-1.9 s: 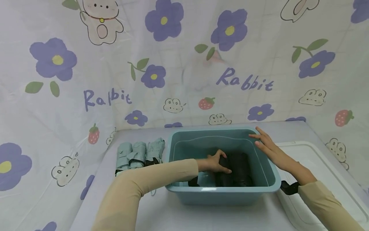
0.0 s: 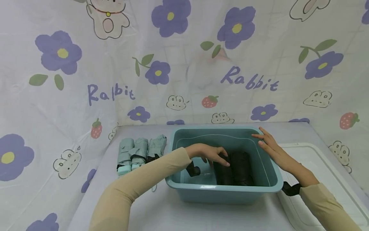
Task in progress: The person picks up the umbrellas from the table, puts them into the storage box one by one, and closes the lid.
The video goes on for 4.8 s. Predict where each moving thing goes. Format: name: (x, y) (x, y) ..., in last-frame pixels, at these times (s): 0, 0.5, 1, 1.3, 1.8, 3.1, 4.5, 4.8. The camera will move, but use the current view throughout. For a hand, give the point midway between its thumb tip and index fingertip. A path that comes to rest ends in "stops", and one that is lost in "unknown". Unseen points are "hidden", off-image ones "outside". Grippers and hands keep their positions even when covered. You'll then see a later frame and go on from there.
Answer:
left hand: (227, 156) (226, 153) (221, 147) (217, 143) (207, 137) (178, 129) (170, 138) (170, 141)

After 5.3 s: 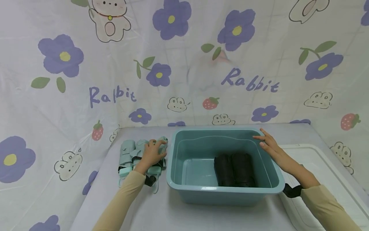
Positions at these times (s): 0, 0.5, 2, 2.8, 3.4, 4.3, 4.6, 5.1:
light blue folded umbrella: (157, 157) (156, 156) (156, 152) (154, 154) (154, 150) (153, 145) (159, 144) (167, 147)
left hand: (171, 145) (171, 145) (170, 142) (169, 139) (169, 136) (169, 129) (171, 126) (178, 124)

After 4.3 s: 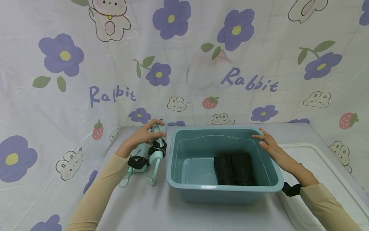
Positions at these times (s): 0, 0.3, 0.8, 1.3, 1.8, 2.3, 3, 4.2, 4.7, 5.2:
light blue folded umbrella: (158, 142) (160, 141) (170, 139) (181, 142) (194, 149) (203, 155) (210, 164) (213, 169) stops
left hand: (169, 128) (171, 126) (178, 123) (190, 127) (203, 133) (211, 138) (218, 148) (218, 155) stops

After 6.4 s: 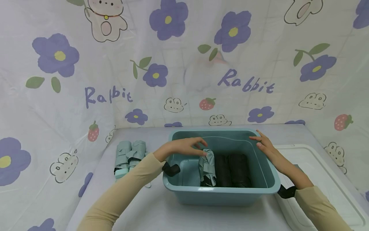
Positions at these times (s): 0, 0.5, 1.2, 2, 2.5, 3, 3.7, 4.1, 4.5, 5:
light blue folded umbrella: (137, 154) (137, 154) (137, 154) (137, 154) (137, 154) (138, 157) (141, 158) (143, 159) (146, 157) (148, 155)
left hand: (207, 147) (201, 136) (182, 126) (168, 139) (165, 146) (158, 147) (154, 148) (155, 147) (157, 144) (159, 142)

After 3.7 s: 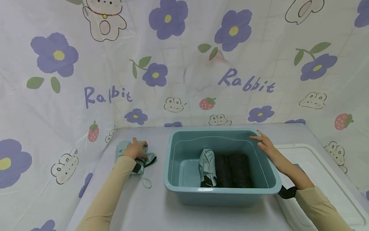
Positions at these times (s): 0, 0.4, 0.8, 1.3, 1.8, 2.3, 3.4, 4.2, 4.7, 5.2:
light blue folded umbrella: (141, 158) (143, 159) (146, 157) (148, 155) (149, 151) (152, 145) (162, 140) (173, 143) (181, 146) (188, 152)
left hand: (154, 148) (154, 147) (157, 144) (159, 142) (160, 138) (162, 132) (169, 124) (179, 122) (185, 127) (193, 132)

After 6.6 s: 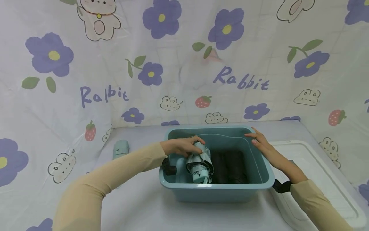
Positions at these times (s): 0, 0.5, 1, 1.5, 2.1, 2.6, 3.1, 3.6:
light blue folded umbrella: (199, 162) (198, 165) (195, 168) (192, 167) (195, 168) (193, 168) stops
left hand: (205, 145) (204, 150) (200, 151) (198, 154) (201, 156) (204, 152) (205, 144) (203, 140)

